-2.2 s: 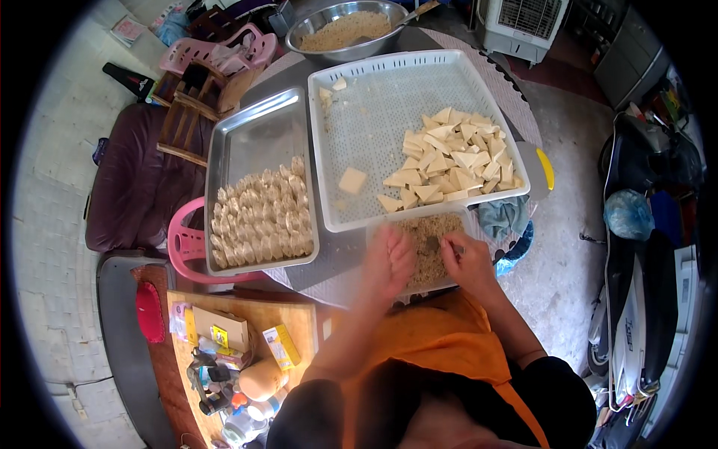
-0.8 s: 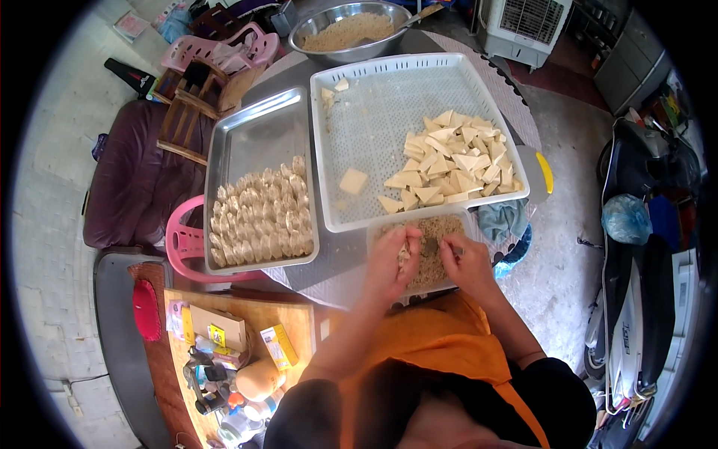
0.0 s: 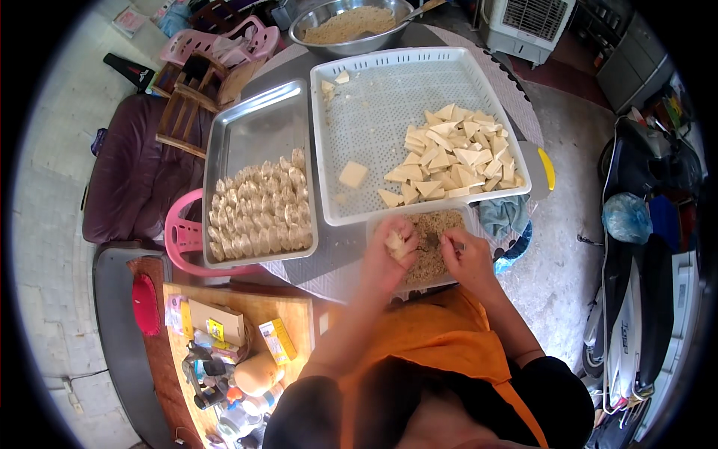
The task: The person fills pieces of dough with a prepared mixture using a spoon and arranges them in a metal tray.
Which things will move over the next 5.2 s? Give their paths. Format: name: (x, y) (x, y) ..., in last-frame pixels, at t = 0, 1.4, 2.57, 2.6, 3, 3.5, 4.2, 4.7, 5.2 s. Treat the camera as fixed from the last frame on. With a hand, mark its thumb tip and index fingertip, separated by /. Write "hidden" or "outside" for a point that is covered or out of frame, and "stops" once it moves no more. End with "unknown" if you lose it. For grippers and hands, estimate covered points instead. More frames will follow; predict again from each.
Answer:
metal spoon: (444, 242) (447, 241) (463, 237) (463, 237) (466, 236) (448, 244) hidden hidden hidden
filled dough piece: (396, 242) (392, 246) (410, 240) (411, 240) (412, 242) (401, 258) hidden hidden hidden
left hand: (388, 218)/(396, 229) (379, 215)/(394, 234) (418, 247)/(418, 229) (418, 248)/(419, 229) (413, 231)/(425, 233) (394, 221)/(403, 249) (378, 219)/(381, 242) (385, 210)/(390, 231) (393, 223)/(392, 244)
right hand: (446, 240)/(446, 239) (447, 241)/(447, 238) (485, 227)/(474, 231) (484, 228)/(473, 232) (487, 227)/(477, 229) (454, 241)/(452, 241) (437, 244)/(439, 243) (441, 236)/(441, 234) (445, 236)/(447, 239)

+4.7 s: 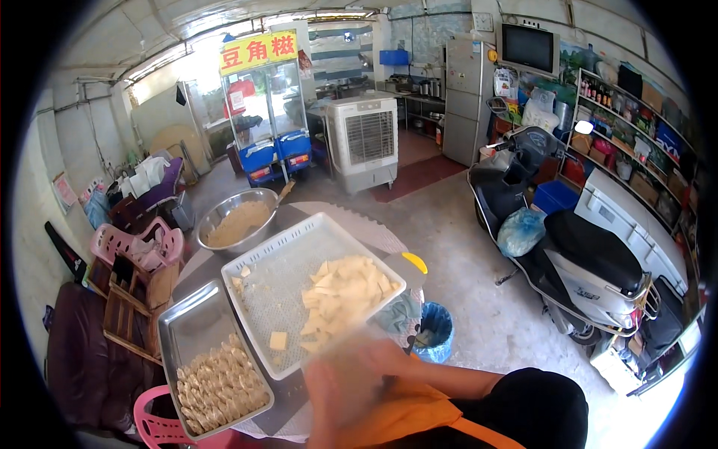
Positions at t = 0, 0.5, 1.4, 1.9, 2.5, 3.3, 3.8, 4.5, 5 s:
filled dough piece: hidden hidden (327, 357) (319, 372) (315, 366) (314, 367) (313, 368) (258, 402) (258, 400)
left hand: (311, 358)/(323, 371) (322, 364)/(329, 379) (311, 358)/(320, 349) (314, 362)/(324, 368) (312, 356)/(322, 364) (303, 361)/(319, 370) (308, 356)/(323, 363) (255, 405)/(252, 394) (259, 406)/(256, 396)

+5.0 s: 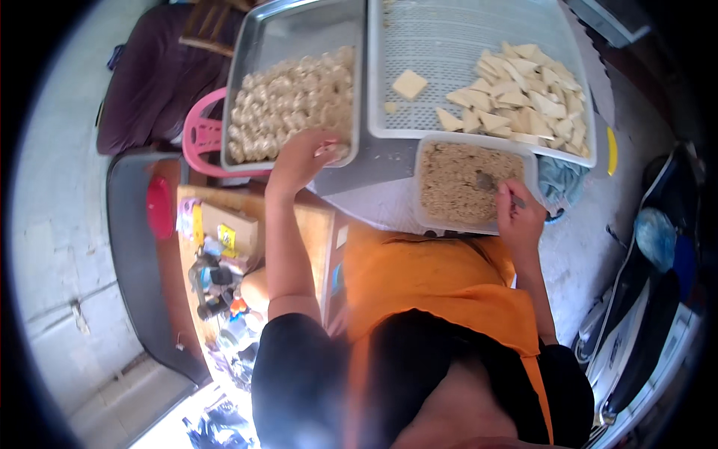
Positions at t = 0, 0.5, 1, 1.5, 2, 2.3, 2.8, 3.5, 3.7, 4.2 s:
metal spoon: (501, 191) (531, 193) (495, 184) (505, 211) (491, 214) (501, 195) (509, 179) (487, 192) (527, 201) (514, 187)
triangular dough piece: (449, 120) (453, 122) (401, 99) (460, 171) (459, 172) (462, 181) (439, 163) (470, 171) (459, 165) (445, 169)
left hand: (332, 152)/(336, 136) (444, 125)/(460, 117) (419, 111)/(420, 100) (461, 174)/(472, 153) (460, 176)/(472, 147) (460, 178)/(476, 156) (436, 171)/(453, 145) (469, 179)/(481, 169) (461, 170)/(465, 159) (456, 162)/(460, 160)
right hand: (504, 189)/(504, 189) (527, 191)/(528, 188) (500, 180)/(499, 177) (511, 212)/(507, 209) (490, 218)/(490, 212) (504, 201)/(498, 196) (511, 171)/(497, 177) (479, 190)/(481, 179) (522, 191)/(520, 191) (527, 174)/(513, 181)

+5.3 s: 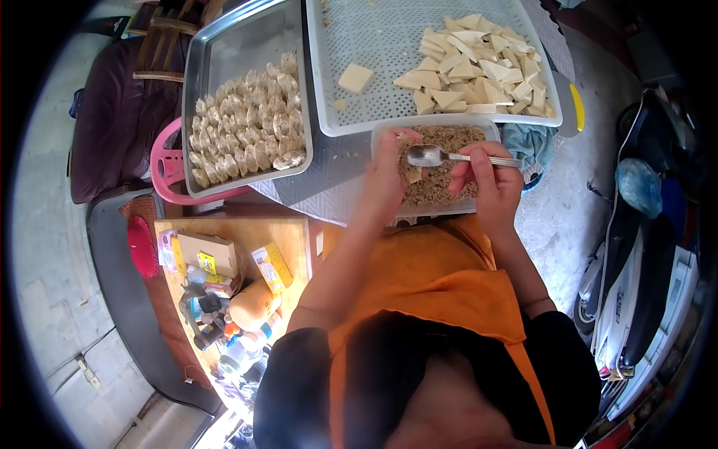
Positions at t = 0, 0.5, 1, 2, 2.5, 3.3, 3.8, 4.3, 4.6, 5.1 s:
metal spoon: (458, 158) (455, 166) (471, 160) (467, 166) (471, 168) (469, 163) (466, 166) (479, 148) (475, 145) (449, 175)
triangular dough piece: (411, 163) (405, 153) (348, 120) (259, 80) (193, 101) stops
triangular dough piece: (406, 83) (406, 83) (406, 83) (406, 83) (406, 83) (406, 83) (417, 82) (408, 80) (390, 128) (422, 150)
left hand: (380, 130)/(415, 137) (371, 126)/(416, 132) (411, 133)/(418, 165) (252, 64)/(265, 70) (196, 95)/(201, 93) (316, 55)/(328, 45) (426, 96)/(422, 74) (397, 83)/(404, 70) (392, 127)/(397, 107) (419, 153)/(431, 128)
right hand: (472, 155)/(459, 156) (472, 155)/(461, 159) (478, 156)/(471, 156) (474, 162)/(470, 163) (479, 161)/(475, 163) (470, 164)/(469, 162) (466, 166)/(466, 163) (476, 148)/(474, 144) (477, 149)/(473, 147) (449, 174)/(448, 167)

